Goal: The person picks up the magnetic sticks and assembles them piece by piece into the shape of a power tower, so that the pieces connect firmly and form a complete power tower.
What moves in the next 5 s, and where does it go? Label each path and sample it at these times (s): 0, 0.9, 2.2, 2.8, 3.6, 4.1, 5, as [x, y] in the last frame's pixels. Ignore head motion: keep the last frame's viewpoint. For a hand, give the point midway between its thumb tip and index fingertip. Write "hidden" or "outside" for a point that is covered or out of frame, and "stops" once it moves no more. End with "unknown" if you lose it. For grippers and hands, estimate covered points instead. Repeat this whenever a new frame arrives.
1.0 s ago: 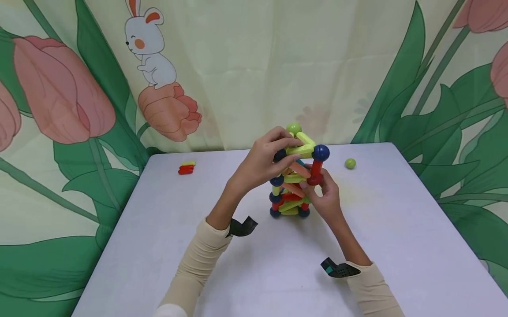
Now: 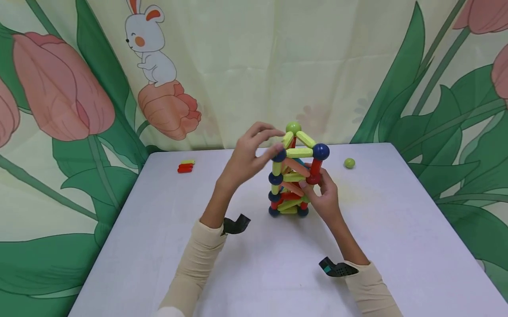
red magnetic stick: [185, 171] [190, 172] [295, 112] stops
yellow-green magnetic stick: [187, 162] [187, 162] [187, 162] [189, 160] [205, 169] [224, 172] [278, 136]
red magnetic stick: [186, 166] [186, 166] [186, 166] [188, 166] [205, 174] [218, 181] [215, 181]
left hand: [284, 142] [193, 174] [275, 118] [191, 165] [209, 173] [229, 172] [283, 135]

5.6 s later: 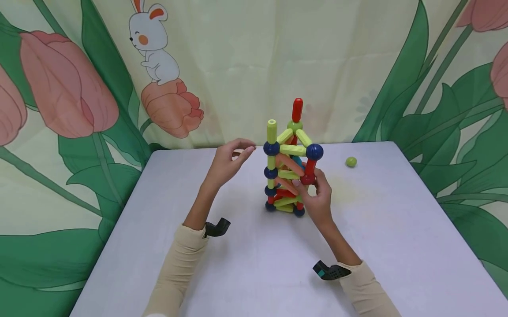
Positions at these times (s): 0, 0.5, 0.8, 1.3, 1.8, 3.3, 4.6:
magnetic stick-and-ball tower: [290, 176] [282, 177] [278, 177] stops
yellow-green magnetic stick: [293, 150] [283, 153] [277, 153] hidden hidden [274, 153] [274, 153]
yellow-green magnetic stick: [271, 132] [263, 131] [258, 130] [256, 124] [255, 129] stops
red magnetic stick: [223, 181] [226, 182] [237, 179] [276, 148] [300, 143] [294, 144] [293, 147]
green magnetic ball: [351, 162] [351, 162] [351, 162] [351, 162] [351, 162] [350, 161] [293, 127]
left hand: [255, 149] [229, 187] [243, 174] [279, 140] [302, 145] [261, 129] [265, 140]
right hand: [301, 174] [294, 182] [291, 184] [289, 185] [288, 185] [352, 161] [299, 131]

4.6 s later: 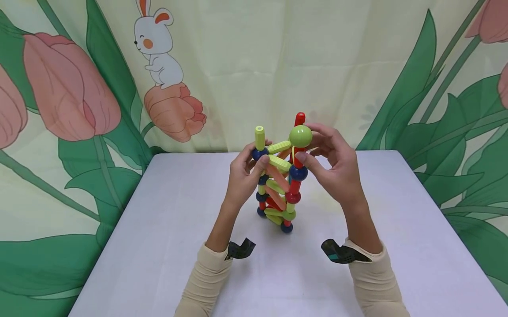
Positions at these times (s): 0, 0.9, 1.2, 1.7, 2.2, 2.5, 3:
magnetic stick-and-ball tower: [279, 187] [278, 185] [278, 186] [274, 186] [268, 180] [269, 181] [275, 181]
yellow-green magnetic stick: [279, 163] [280, 166] [281, 167] [274, 164] [255, 151] hidden hidden
red magnetic stick: [300, 121] [286, 120] [283, 120] [287, 121] [283, 127] [281, 129] [287, 134]
yellow-green magnetic stick: [260, 138] [267, 146] [271, 149] [264, 145] [253, 133] [253, 131] [263, 131]
red magnetic stick: [299, 157] [292, 150] [292, 148] [286, 151] [263, 144] [264, 145] [271, 146]
green magnetic ball: [300, 137] [283, 134] [283, 134] [277, 132] [260, 122] [259, 122] [273, 123]
left hand: [270, 148] [272, 149] [275, 153] [263, 153] [251, 130] [260, 122] [277, 122]
right hand: [306, 141] [293, 150] [297, 149] [291, 119] [286, 129] [284, 132] [287, 135]

